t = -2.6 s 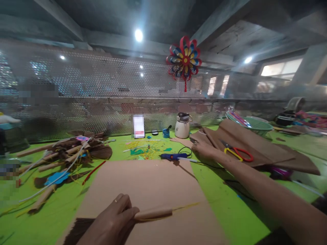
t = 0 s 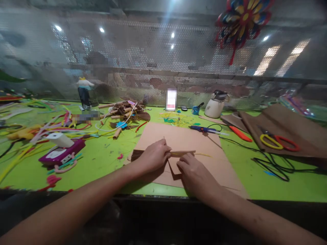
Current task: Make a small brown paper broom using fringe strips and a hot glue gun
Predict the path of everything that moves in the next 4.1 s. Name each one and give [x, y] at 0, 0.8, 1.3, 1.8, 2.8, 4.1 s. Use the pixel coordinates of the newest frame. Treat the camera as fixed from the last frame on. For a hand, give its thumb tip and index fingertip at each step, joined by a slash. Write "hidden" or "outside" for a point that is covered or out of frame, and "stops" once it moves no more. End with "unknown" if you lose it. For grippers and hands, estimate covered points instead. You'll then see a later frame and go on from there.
small brown paper broom with fringe and yellow string: [165, 154] [165, 160] [165, 158] [165, 161] [167, 169] [168, 176]
brown paper strip: [175, 167] [172, 163] [174, 154] [173, 154] [176, 168] [177, 172]
left hand: [171, 154]/[169, 159] [171, 159]/[171, 162] [168, 159]/[169, 165] [168, 160]/[169, 150] [171, 171]/[173, 173] [172, 179]/[177, 176]
right hand: [185, 171]/[180, 174] [180, 167]/[176, 171] [179, 158]/[181, 164] [178, 158]/[174, 144] [180, 169]/[180, 173] [179, 173]/[175, 177]

